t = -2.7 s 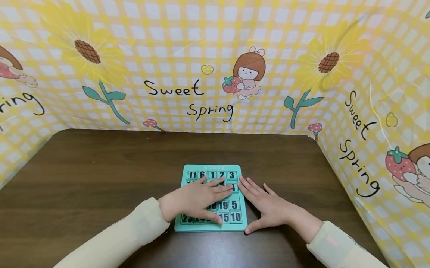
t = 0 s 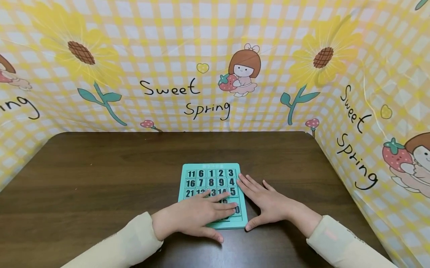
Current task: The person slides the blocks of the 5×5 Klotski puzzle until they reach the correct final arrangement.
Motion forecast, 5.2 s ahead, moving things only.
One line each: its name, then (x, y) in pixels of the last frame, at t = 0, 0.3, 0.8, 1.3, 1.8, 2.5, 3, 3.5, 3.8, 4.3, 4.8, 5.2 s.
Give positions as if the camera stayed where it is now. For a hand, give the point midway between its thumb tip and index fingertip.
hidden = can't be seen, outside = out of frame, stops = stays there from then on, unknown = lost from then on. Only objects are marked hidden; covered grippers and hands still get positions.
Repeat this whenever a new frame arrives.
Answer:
number 15 tile: (224, 216) (224, 216) (224, 216) (226, 216) (236, 215) stops
number 20 tile: (213, 216) (213, 216) hidden hidden hidden (212, 216) (220, 216) (224, 216) stops
number 24 tile: hidden hidden hidden hidden hidden hidden hidden hidden (201, 217) (201, 217) (212, 216) (212, 216)

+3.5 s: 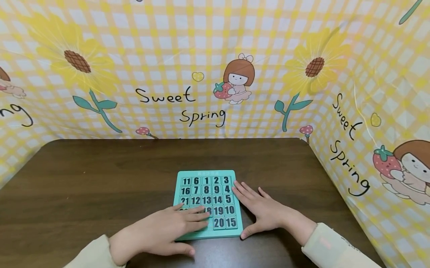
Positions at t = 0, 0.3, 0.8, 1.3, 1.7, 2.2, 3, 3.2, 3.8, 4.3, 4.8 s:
number 24 tile: hidden (196, 225) (196, 224) (207, 223) stops
number 23 tile: hidden hidden hidden hidden hidden (184, 225) (195, 225) stops
number 22 tile: (184, 212) (184, 212) (184, 212) (184, 212) (184, 212) (184, 212) (184, 212) (184, 213) (183, 225) stops
left hand: (198, 235) (187, 240) (189, 241) (201, 239) (183, 235) (178, 243) (181, 227) (179, 228) (177, 242) (175, 222) (178, 216)

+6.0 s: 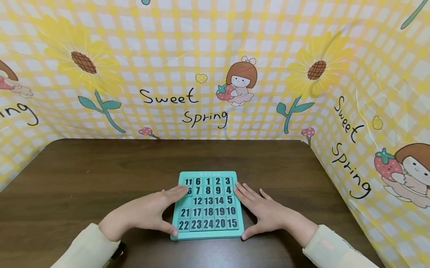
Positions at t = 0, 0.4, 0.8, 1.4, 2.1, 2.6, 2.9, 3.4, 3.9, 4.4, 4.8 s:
number 16 tile: (187, 191) (187, 192) (186, 201) stops
number 11 tile: (188, 182) (188, 182) (188, 182) (188, 182) (188, 182) (187, 192) stops
number 6 tile: (198, 182) (198, 182) (198, 182) (198, 182) (198, 182) (198, 182) (198, 182) (198, 182) (190, 181) (188, 181) hidden
left hand: (178, 208) (180, 208) (179, 217) (181, 199) (185, 191) (184, 202) (185, 199) (196, 193) (187, 193) (185, 191) (200, 189)

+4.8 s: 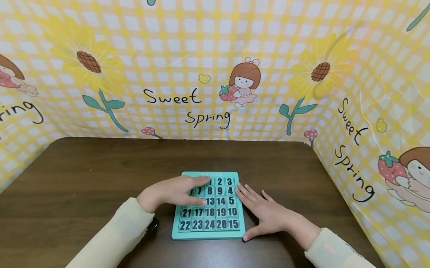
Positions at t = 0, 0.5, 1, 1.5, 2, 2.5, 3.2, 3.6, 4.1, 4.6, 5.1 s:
number 1 tile: (210, 182) (202, 182) (200, 181) hidden hidden hidden hidden hidden (200, 181) stops
number 2 tile: (220, 182) (220, 182) (220, 182) (220, 182) (212, 182) hidden hidden hidden (210, 181) stops
number 3 tile: (230, 182) (230, 182) (230, 182) (230, 182) (230, 182) (230, 182) (228, 182) (220, 181) stops
number 4 tile: (230, 191) (230, 191) (230, 191) (230, 191) (230, 191) (230, 191) (230, 191) (230, 191) (230, 191) (231, 190) (230, 182)
left hand: (202, 189) (199, 189) (195, 188) (209, 190) (210, 192) (211, 191) (223, 195) (215, 196) (214, 204) (219, 205) (219, 198)

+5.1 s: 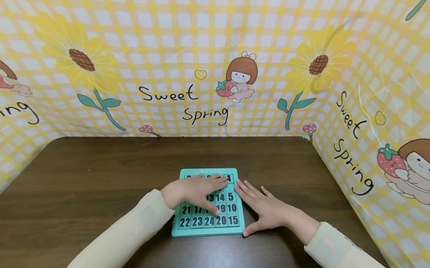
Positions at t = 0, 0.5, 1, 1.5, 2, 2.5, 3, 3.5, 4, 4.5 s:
number 5 tile: (230, 197) (230, 197) (230, 197) (229, 192) (229, 188) stops
number 10 tile: (232, 208) (232, 208) (232, 208) (232, 208) (232, 208) (231, 208) (231, 203) (230, 198) stops
left hand: (218, 195) (221, 205) (220, 215) unknown

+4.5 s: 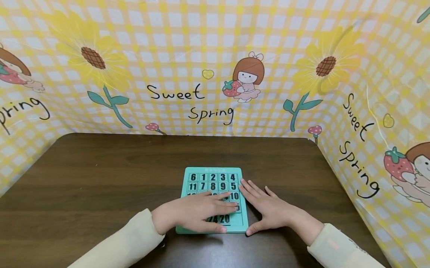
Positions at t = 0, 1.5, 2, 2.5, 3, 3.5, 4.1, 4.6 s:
number 24 tile: (213, 220) (213, 220) (213, 220) (224, 219) stops
number 23 tile: hidden hidden hidden hidden hidden (201, 220) (213, 220) (213, 219)

